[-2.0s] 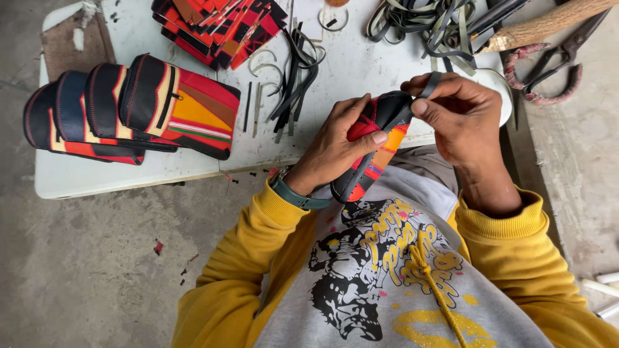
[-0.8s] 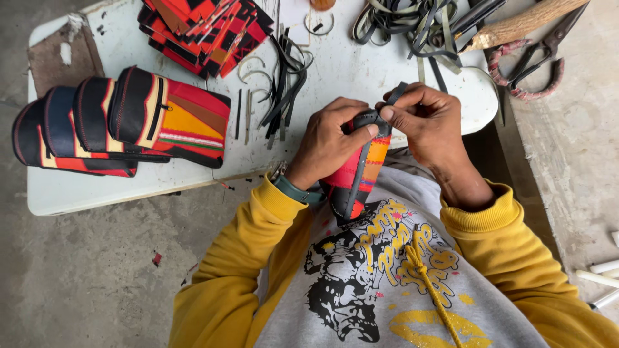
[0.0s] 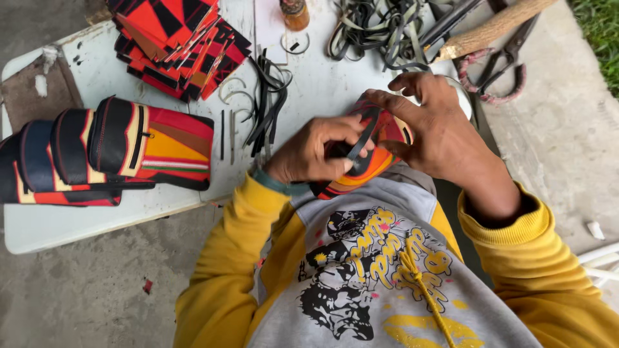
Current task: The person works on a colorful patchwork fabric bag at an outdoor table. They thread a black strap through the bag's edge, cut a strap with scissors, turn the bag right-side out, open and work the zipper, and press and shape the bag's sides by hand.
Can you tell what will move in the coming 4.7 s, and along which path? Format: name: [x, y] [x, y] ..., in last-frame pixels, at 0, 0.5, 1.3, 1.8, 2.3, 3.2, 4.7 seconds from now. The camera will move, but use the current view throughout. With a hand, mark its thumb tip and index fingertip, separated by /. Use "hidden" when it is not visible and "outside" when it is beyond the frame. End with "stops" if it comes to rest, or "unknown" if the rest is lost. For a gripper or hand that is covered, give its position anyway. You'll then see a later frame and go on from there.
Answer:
colorful patchwork zip pouch: [368, 147] [365, 134] [405, 124] [407, 127] [409, 125] [391, 125] [391, 132]
black edging strap: [364, 135] [391, 142] [431, 153] [413, 144] [408, 145] [388, 131] [404, 137]
left hand: [348, 169]/[359, 154] [357, 173]/[343, 137] [372, 177]/[371, 142] [376, 176]/[374, 139] [369, 155]/[369, 140] [365, 141]/[346, 124] [381, 142]/[379, 103]
right hand: [384, 145]/[373, 98] [388, 146]/[388, 131] [476, 150]/[488, 142] [443, 134]/[454, 130] [438, 136]/[446, 134] [414, 126]/[430, 128] [444, 129]/[451, 131]

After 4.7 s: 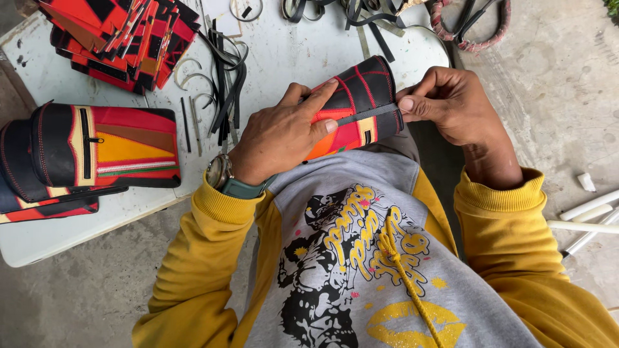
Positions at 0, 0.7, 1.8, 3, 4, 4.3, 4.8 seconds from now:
colorful patchwork zip pouch: [348, 111] [337, 103] [369, 100] [362, 73] [325, 47] [327, 41] [336, 44]
black edging strap: [363, 115] [336, 95] [388, 106] [362, 73] [327, 44] [327, 37] [332, 34]
scissors with cloth-wrapped handles: [471, 19] [471, 19] [471, 19] [518, 4] [406, 68] [406, 53] [439, 4]
left hand: [333, 125]/[329, 80] [312, 122]/[304, 78] [380, 41]/outside [339, 129]/[335, 39] [321, 110]/[280, 35] [322, 101]/[283, 26] [322, 102]/[291, 29]
right hand: [407, 101]/[415, 101] [388, 87]/[403, 59] [352, 69]/[320, 59] [496, 40]/outside [400, 93]/[424, 67] [401, 77]/[421, 42] [408, 33]/[422, 2]

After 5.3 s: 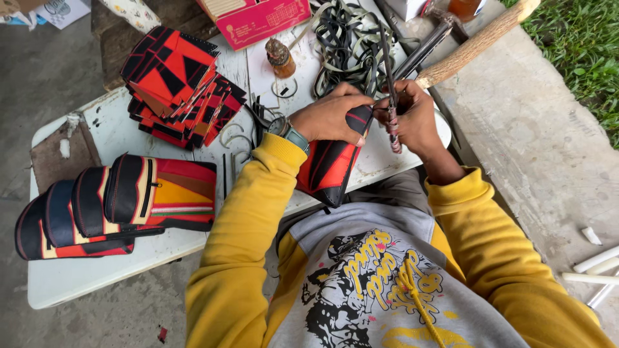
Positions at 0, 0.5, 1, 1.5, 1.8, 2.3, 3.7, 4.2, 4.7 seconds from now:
colorful patchwork zip pouch: [334, 157] [322, 168] [320, 115] [313, 122] [319, 137] [329, 153] [329, 194] [332, 207] [588, 71]
black edging strap: hidden hidden hidden [312, 138] [318, 147] [327, 156] [322, 205] [308, 205] outside
scissors with cloth-wrapped handles: [392, 97] [368, 105] [342, 101] [385, 105] [393, 115] [394, 108] [373, 79] [358, 91] [358, 91]
left hand: [363, 144]/[375, 97] [351, 148]/[358, 111] [322, 133]/[322, 102] [299, 126]/[303, 111] [305, 128]/[311, 111] [318, 126]/[327, 109] [309, 157]/[308, 165] [356, 140]/[344, 136] outside
right hand: [375, 114]/[386, 91] [358, 124]/[367, 97] [334, 110]/[343, 86] [373, 123]/[384, 87] [402, 129]/[403, 108] [415, 125]/[404, 97] [377, 91]/[381, 63] [411, 188]/[390, 138] [517, 130]/[547, 110]

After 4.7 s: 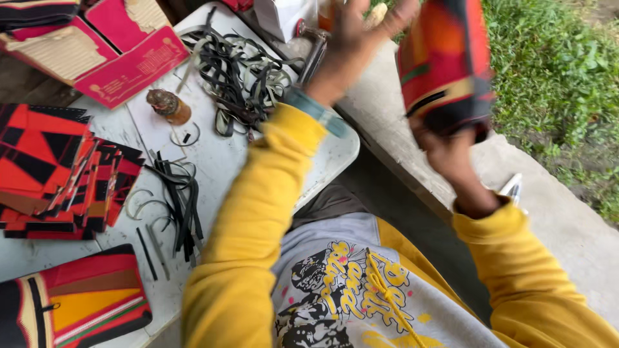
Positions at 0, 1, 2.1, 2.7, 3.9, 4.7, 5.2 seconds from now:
colorful patchwork zip pouch: [445, 63] [437, 96] [434, 116] [429, 116] [424, 115] [421, 104] [397, 105]
black edging strap: [468, 53] [467, 86] [437, 113] [435, 117] [428, 116] hidden hidden
left hand: [410, 14]/outside [378, 50]/[380, 54] [444, 65]/[423, 17] [449, 72]/[428, 33] [436, 71]/[414, 44] [353, 92]/[347, 79] [308, 125]/[305, 118]
right hand: [413, 120]/[428, 99] [440, 74]/[420, 68] [433, 77]/[413, 68] [425, 91]/[409, 76] [417, 177]/[420, 177] [393, 104]/[394, 88] [366, 89]/[364, 73]

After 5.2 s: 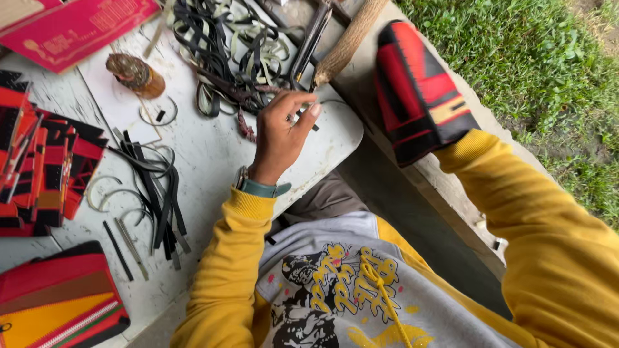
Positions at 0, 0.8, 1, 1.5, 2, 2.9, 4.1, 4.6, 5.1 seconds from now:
colorful patchwork zip pouch: [422, 92] [431, 99] [438, 92] [436, 102] [434, 108] [402, 39] [401, 80] [418, 66] [418, 62]
thick wooden stick: [350, 41] [350, 41] [350, 41] [350, 41] [350, 41] [350, 41] outside outside outside
left hand: [317, 109]/[312, 100] [458, 63]/[408, 1] [480, 91]/[443, 17] [468, 89]/[463, 27] [466, 90]/[463, 35] [373, 103]/[369, 2] [378, 111]/[365, 78] [402, 98]/[381, 47] [405, 103]/[396, 40]
right hand: [388, 69]/[387, 49] [397, 85]/[394, 72] [405, 77]/[402, 66] [420, 160]/[420, 156] [426, 170]/[420, 162] [429, 77]/[424, 68] outside outside [443, 44]/outside

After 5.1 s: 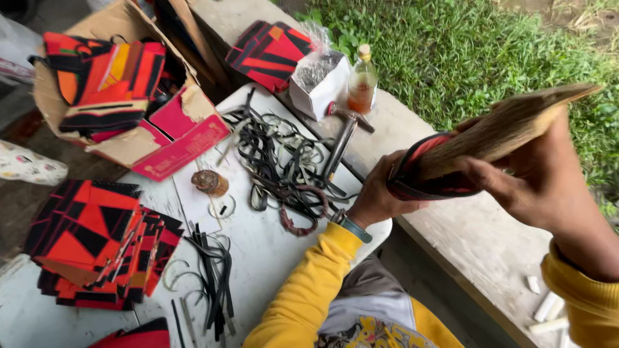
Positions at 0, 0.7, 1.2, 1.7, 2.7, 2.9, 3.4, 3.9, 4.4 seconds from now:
colorful patchwork zip pouch: [433, 169] [432, 174] [447, 174] [445, 169] [445, 166] [446, 172] [437, 174] [445, 173] [457, 180]
thick wooden stick: [503, 130] [484, 147] [506, 146] [531, 133] [507, 136] [526, 125] [467, 141] [486, 150] [525, 141]
left hand: [427, 203]/[411, 153] [427, 201]/[418, 158] [423, 202]/[414, 165] [424, 200]/[416, 161] [424, 193]/[415, 159] [424, 197]/[416, 160] [420, 196]/[414, 162] [419, 196]/[416, 166] [420, 200]/[417, 171]
right hand: [440, 173]/[455, 131] [465, 181]/[496, 123] [472, 183]/[484, 139] [471, 168]/[545, 94] [492, 173]/[515, 135] [471, 160]/[513, 106] [459, 178]/[459, 147] [474, 181]/[485, 143] [476, 168]/[488, 134]

